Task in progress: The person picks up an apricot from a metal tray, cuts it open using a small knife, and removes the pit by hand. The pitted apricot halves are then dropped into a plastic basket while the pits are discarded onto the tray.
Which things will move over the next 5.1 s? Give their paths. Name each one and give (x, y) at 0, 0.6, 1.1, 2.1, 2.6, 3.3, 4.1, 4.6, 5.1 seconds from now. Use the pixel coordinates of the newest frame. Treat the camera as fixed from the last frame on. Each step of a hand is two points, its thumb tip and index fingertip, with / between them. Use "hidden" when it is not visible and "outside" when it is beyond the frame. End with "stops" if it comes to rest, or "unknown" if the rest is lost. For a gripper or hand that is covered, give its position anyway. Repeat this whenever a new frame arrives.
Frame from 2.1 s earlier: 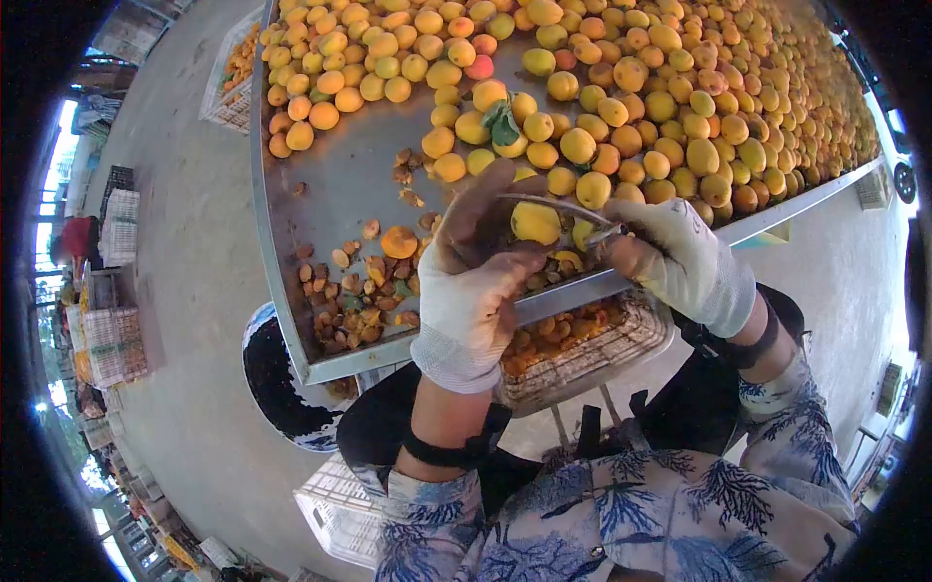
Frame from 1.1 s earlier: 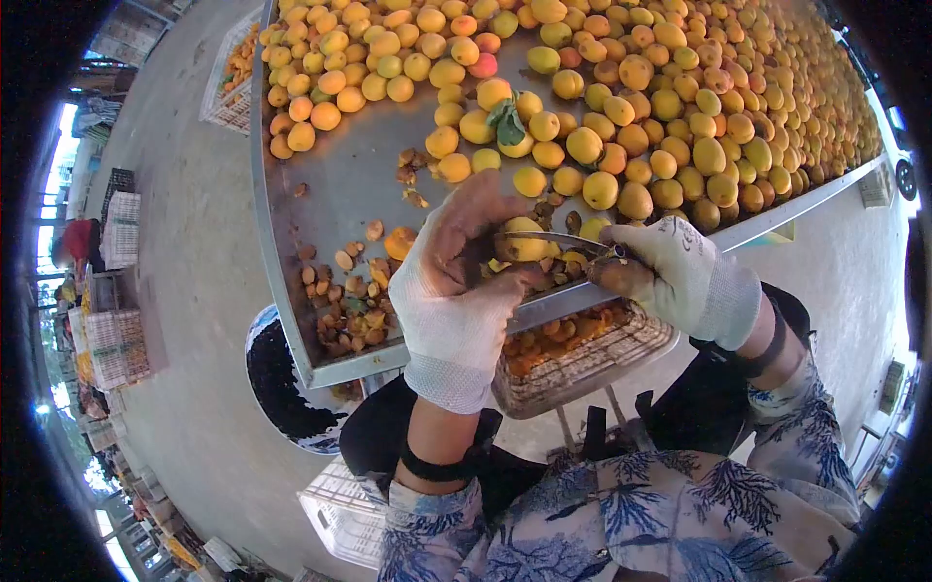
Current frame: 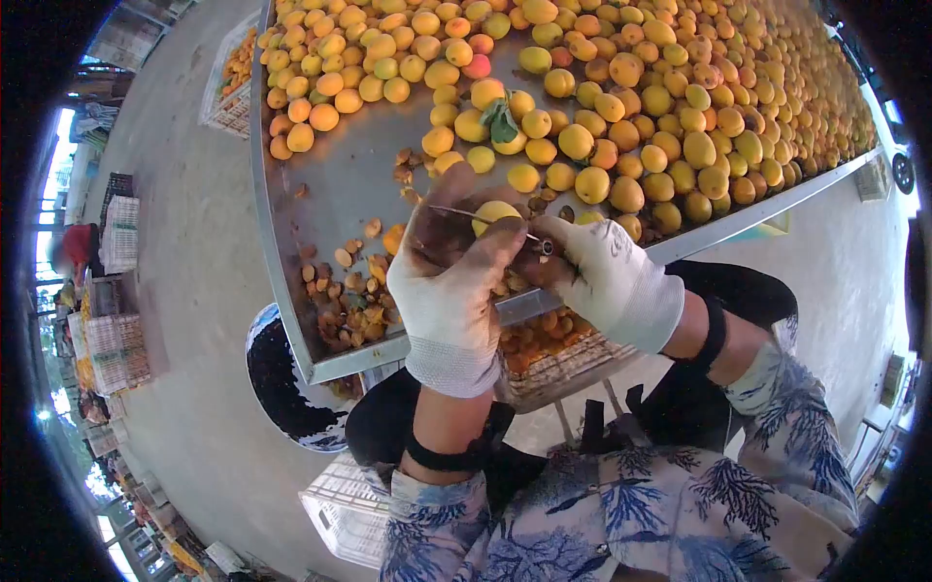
curved knife with red handle: (542, 244) (572, 184) (549, 165) (662, 112) (683, 97) (615, 87) (592, 123) (605, 101) (517, 190)
yellow apricot: (497, 221) (475, 217) (515, 218) (536, 225) (545, 222) (537, 237) (526, 236) (517, 241) (497, 250)
left hand: (516, 232)/(468, 174) (469, 231)/(434, 177) (517, 257)/(498, 189) (548, 248)/(525, 200) (552, 249)/(531, 205) (544, 257)/(530, 220) (541, 251)/(527, 208) (531, 254)/(518, 208) (531, 260)/(508, 211)
right hand: (534, 263)/(539, 239) (536, 234)/(540, 203) (539, 200)/(525, 208) (598, 93)/(579, 123) (639, 60)/(593, 136) (590, 74)/(569, 114) (566, 110)/(560, 134) (580, 92)/(563, 111) (512, 243)/(532, 217)

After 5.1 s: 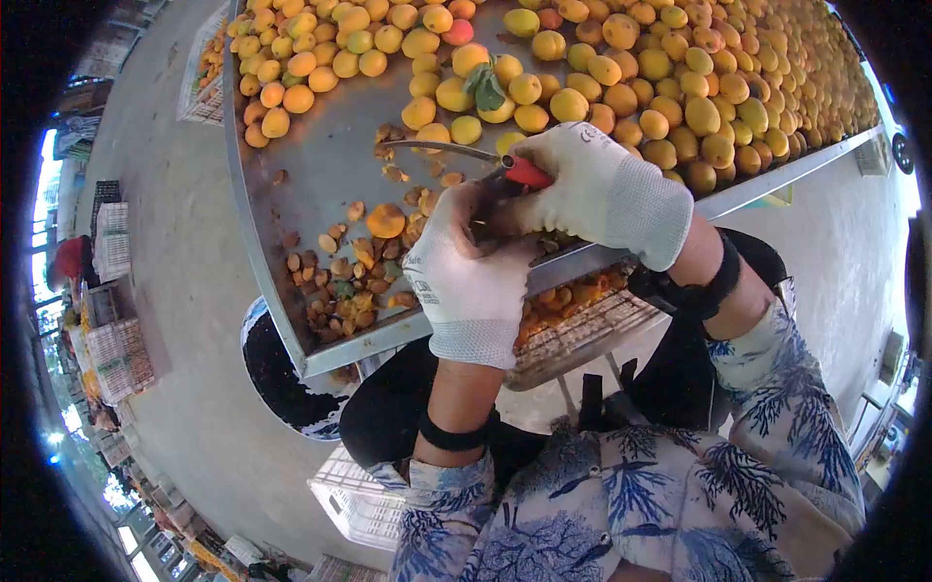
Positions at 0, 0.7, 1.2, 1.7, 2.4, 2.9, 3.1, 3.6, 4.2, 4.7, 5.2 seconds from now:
curved knife with red handle: (505, 163) (538, 98) (615, 130) (596, 182) (597, 215) (598, 233) (591, 235) (566, 224) (515, 231) (537, 185) (802, 76)
yellow apricot: hidden (586, 200) (586, 200) (588, 210) (504, 229) (507, 241) (509, 240) (497, 215) (512, 215) (493, 206) (561, 198)
left hand: (524, 239)/(497, 187) (496, 246)/(474, 205) (548, 252)/(551, 219) (531, 229)/(524, 193) (540, 249)/(503, 189) (523, 272)/(505, 205) (528, 258)/(502, 194) (493, 192)/(478, 147) (497, 203)/(494, 151) (483, 242)/(468, 133) (544, 240)/(541, 158)
right hand: (502, 222)/(524, 191) (523, 146)/(539, 126) (608, 150)/(621, 125) (614, 206)/(618, 187) (591, 238)/(585, 193) (590, 263)/(590, 222) (585, 268)/(597, 235) (547, 252)/(544, 222) (517, 253)/(497, 266) (593, 162)/(570, 271) (785, 52)/(744, 132)

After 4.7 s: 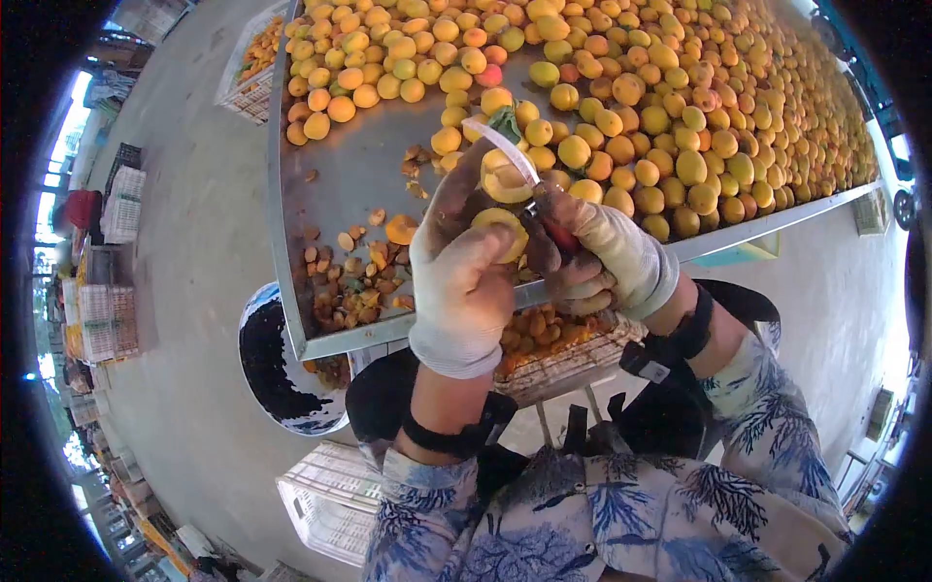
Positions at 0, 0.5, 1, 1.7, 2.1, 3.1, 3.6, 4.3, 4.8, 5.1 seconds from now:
curved knife with red handle: (537, 198) (741, 113) (689, 149) (628, 103) (621, 114) (587, 129) (612, 79) (655, 85) (633, 160) (602, 229)
yellow apricot: (504, 201) (553, 205) (565, 220) (536, 230) (538, 233) (522, 211) (515, 202) (512, 202) (550, 287) (592, 313)
left hand: (492, 231)/(492, 153) (538, 239)/(543, 182) (571, 242)/(561, 200) (551, 248)/(535, 206) (552, 249)/(536, 208) (517, 235)/(528, 194) (505, 201)/(508, 173) (497, 199)/(488, 159) (559, 274)/(568, 271) (583, 296)/(597, 279)
right hand: (580, 184)/(557, 269) (728, 96)/(693, 160) (633, 122)/(603, 133) (609, 91)/(581, 145) (598, 97)/(581, 137) (561, 117)/(553, 135) (594, 78)/(573, 101) (641, 107)/(611, 100) (617, 181)/(631, 160) (627, 248)/(632, 233)

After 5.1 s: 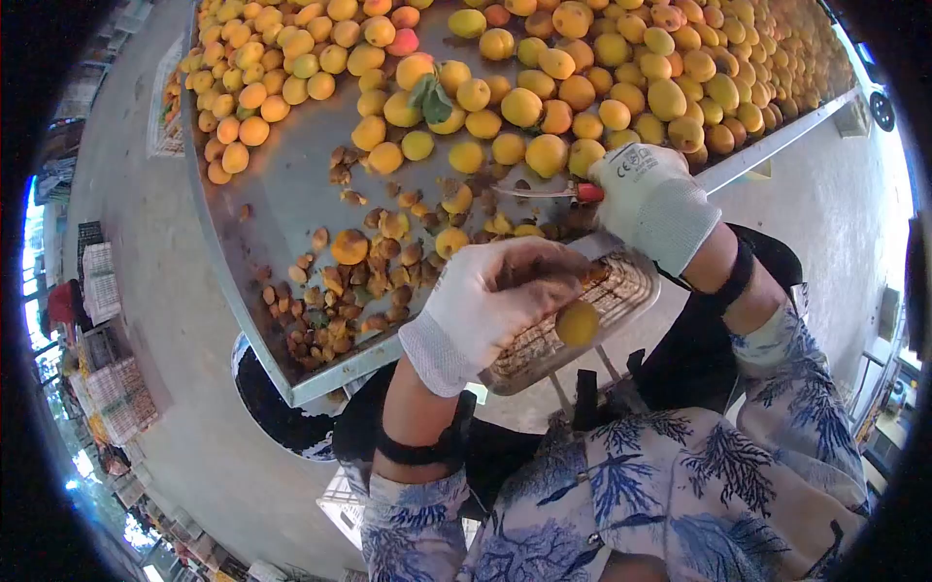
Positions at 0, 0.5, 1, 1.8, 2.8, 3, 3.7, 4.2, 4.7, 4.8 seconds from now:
curved knife with red handle: (574, 192) (553, 182) (562, 119) (528, 215) hidden hidden hidden (398, 226) (424, 223) (432, 214)
yellow-orange apricot: (566, 204) (518, 214) (442, 202) (431, 213) hidden hidden hidden (365, 224) (379, 215) (384, 204)
left hand: (562, 299)/(577, 267) (517, 251)/(504, 192) (432, 226)/(446, 158) (404, 224)/(436, 171) (387, 176)/(393, 151) (381, 178)/(396, 168) (366, 185)/(383, 175) (333, 210)/(360, 195) (313, 216)/(390, 172) (312, 211)/(379, 168)
right hand: (608, 210)/(610, 189) (551, 234)/(538, 169) (550, 160)/(532, 143) (511, 252)/(523, 226) (487, 202)/(481, 164) (442, 218)/(421, 187) (442, 200)/(431, 170) (396, 244)/(388, 260) (421, 265)/(426, 235) (427, 250)/(434, 221)

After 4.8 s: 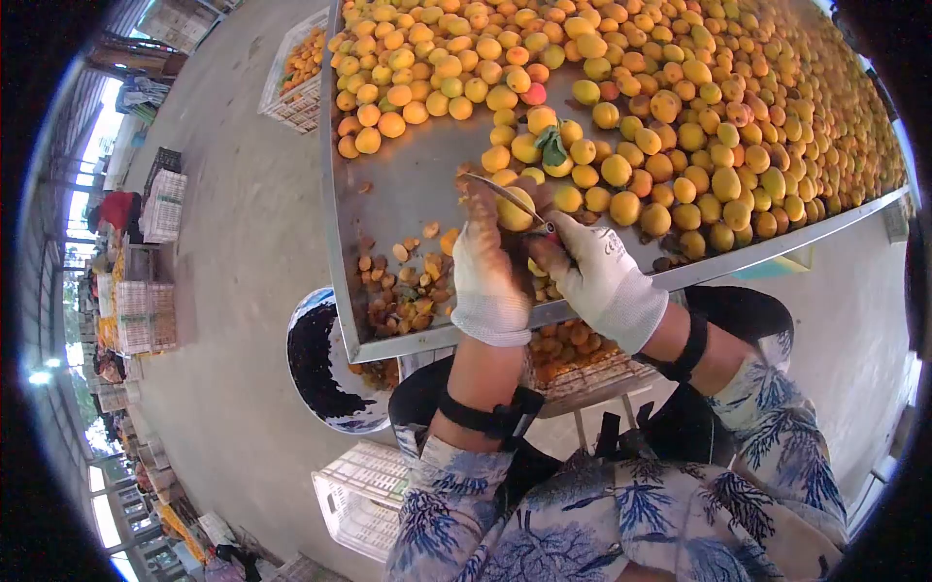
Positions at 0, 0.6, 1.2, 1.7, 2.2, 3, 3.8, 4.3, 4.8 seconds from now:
curved knife with red handle: (546, 226) (534, 234) (523, 231) (572, 233) (608, 196) (644, 218) (613, 240) (738, 164) (699, 164)
yellow-orange apricot: (514, 208) (499, 208) (514, 213) (482, 214) (577, 253) (611, 254) (599, 251) (592, 249) (582, 241)
left hand: (463, 195)/(514, 183) (456, 201)/(518, 186) (494, 194)/(512, 195) (452, 204)/(471, 186) (563, 262)/(594, 220) (613, 273)/(610, 243) (574, 258)/(566, 244) (597, 254)/(588, 240) (581, 246)/(583, 234)
right hand: (538, 249)/(544, 232) (536, 256)/(539, 229) (527, 239)/(509, 244) (555, 262)/(560, 255) (597, 233)/(584, 230) (631, 258)/(613, 237) (608, 262)/(611, 244) (712, 139)/(698, 209) (675, 187)/(646, 178)

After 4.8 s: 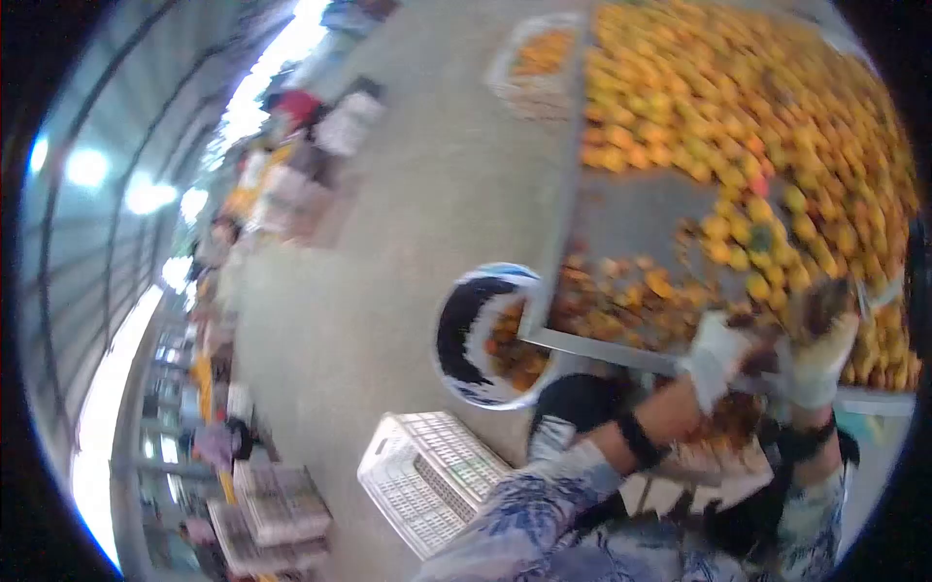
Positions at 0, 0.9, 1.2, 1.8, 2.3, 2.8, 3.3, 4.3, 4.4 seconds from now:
curved knife with red handle: (862, 301) (831, 263) (832, 273) (832, 267) (828, 265) (831, 271) (841, 254) (803, 305) (798, 311)
yellow-orange apricot: (767, 327) (760, 308) (768, 323) (766, 322) (757, 318) (766, 320) (772, 320) (778, 395) (781, 410)
left hand: (763, 331)/(766, 322) (781, 336)/(780, 315) (780, 349)/(779, 330) (781, 327)/(764, 317) (758, 328)/(755, 323) (776, 336)/(769, 319) (780, 333)/(779, 346) (781, 405)/(776, 385) (777, 421)/(784, 394)
right hand: (843, 312)/(828, 296) (821, 258)/(802, 264) (822, 258)/(812, 273) (821, 256)/(812, 270) (821, 248)/(814, 281) (825, 252)/(815, 274) (819, 266)/(817, 253) (799, 324)/(808, 312) (798, 327)/(806, 313)

